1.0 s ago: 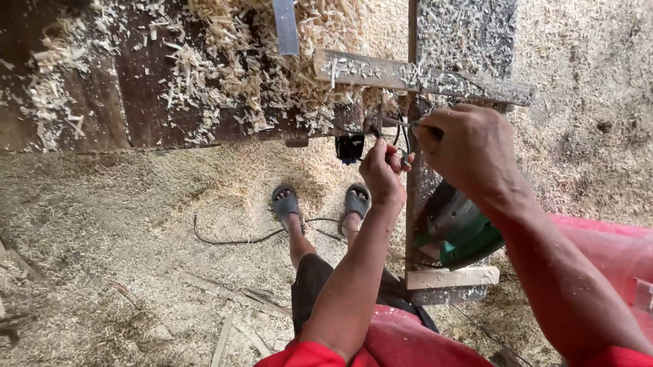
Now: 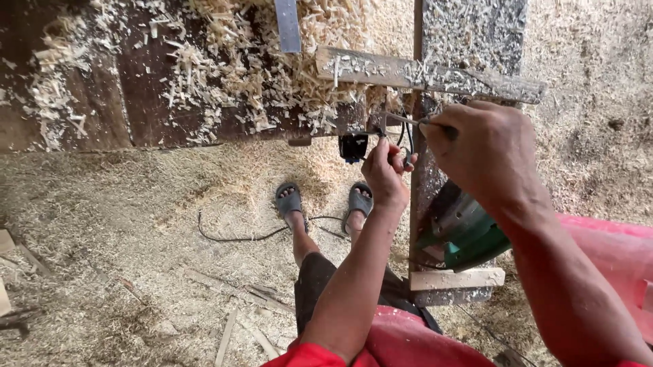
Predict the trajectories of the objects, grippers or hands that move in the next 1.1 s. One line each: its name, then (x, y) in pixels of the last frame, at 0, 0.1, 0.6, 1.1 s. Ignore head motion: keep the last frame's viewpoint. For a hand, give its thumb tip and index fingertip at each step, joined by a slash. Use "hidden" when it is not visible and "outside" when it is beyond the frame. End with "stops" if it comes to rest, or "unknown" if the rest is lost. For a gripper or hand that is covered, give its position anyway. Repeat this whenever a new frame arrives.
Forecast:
green-handled screwdriver: (424, 123) (431, 119) (432, 117) (451, 102)
right hand: (429, 124)/(432, 125) (432, 124)/(437, 123) (435, 116)/(441, 120) (452, 107)/(459, 108)

